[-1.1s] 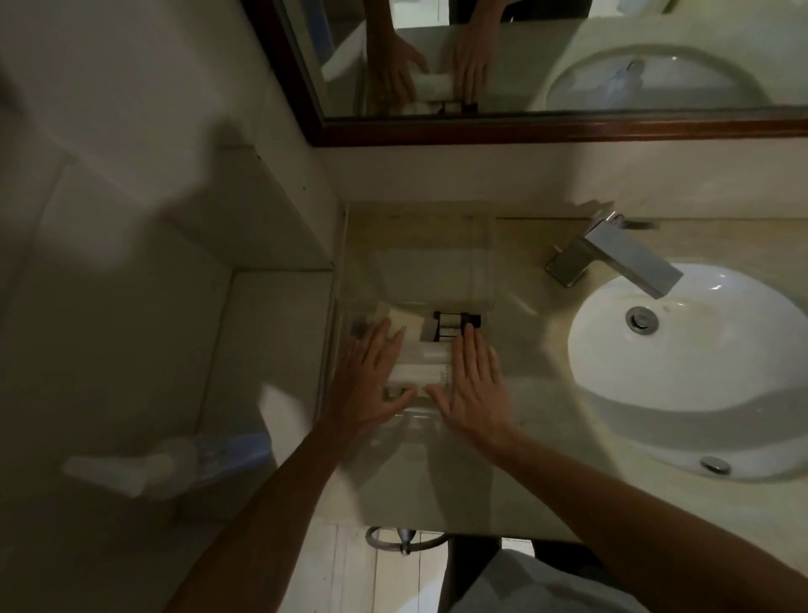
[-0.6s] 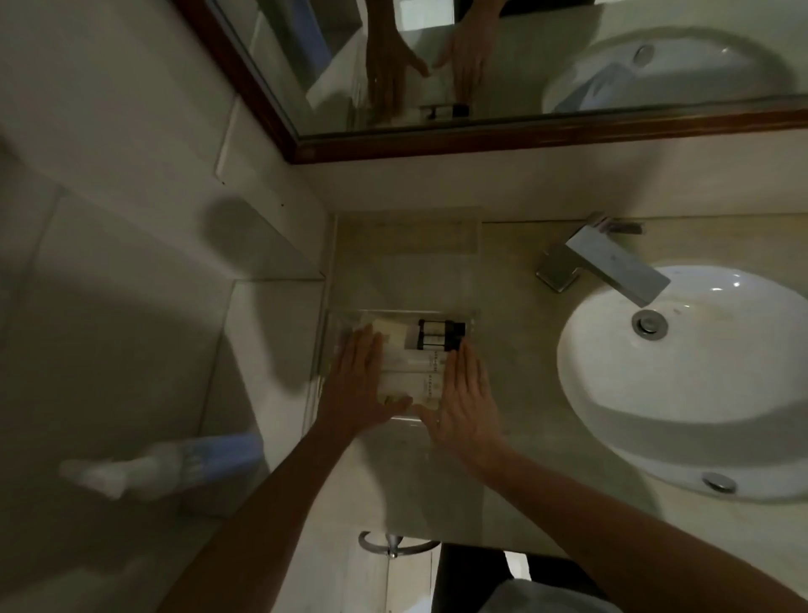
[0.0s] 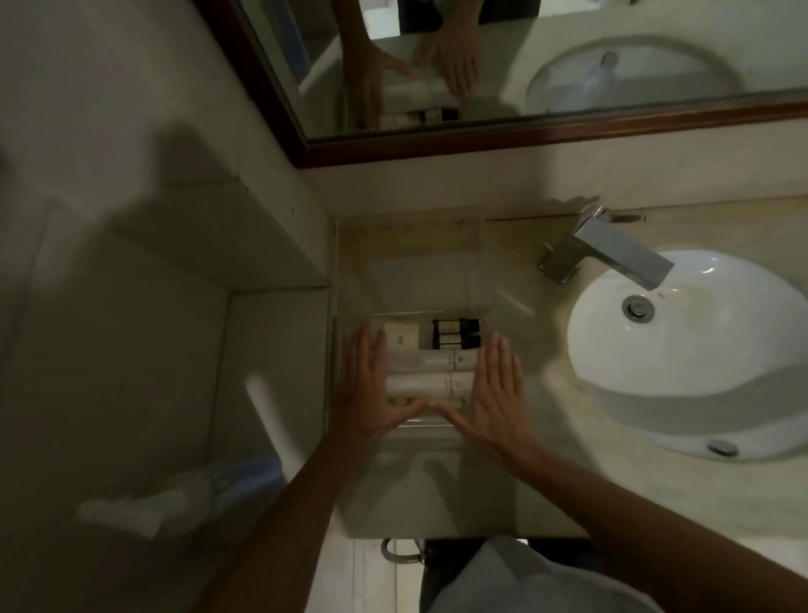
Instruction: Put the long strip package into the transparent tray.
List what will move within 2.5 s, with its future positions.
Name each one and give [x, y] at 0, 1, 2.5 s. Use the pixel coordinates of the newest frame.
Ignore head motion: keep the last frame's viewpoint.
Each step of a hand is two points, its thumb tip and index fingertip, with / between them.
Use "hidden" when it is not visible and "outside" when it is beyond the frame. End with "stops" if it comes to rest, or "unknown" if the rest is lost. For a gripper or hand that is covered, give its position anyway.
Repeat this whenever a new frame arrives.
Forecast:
transparent tray with toiletries: [412, 369] [417, 351] [415, 286]
left hand: [431, 400]/[381, 331] [402, 413]/[366, 332] [369, 347]/[363, 307]
right hand: [436, 398]/[487, 344] [464, 397]/[481, 324] [472, 328]/[485, 290]

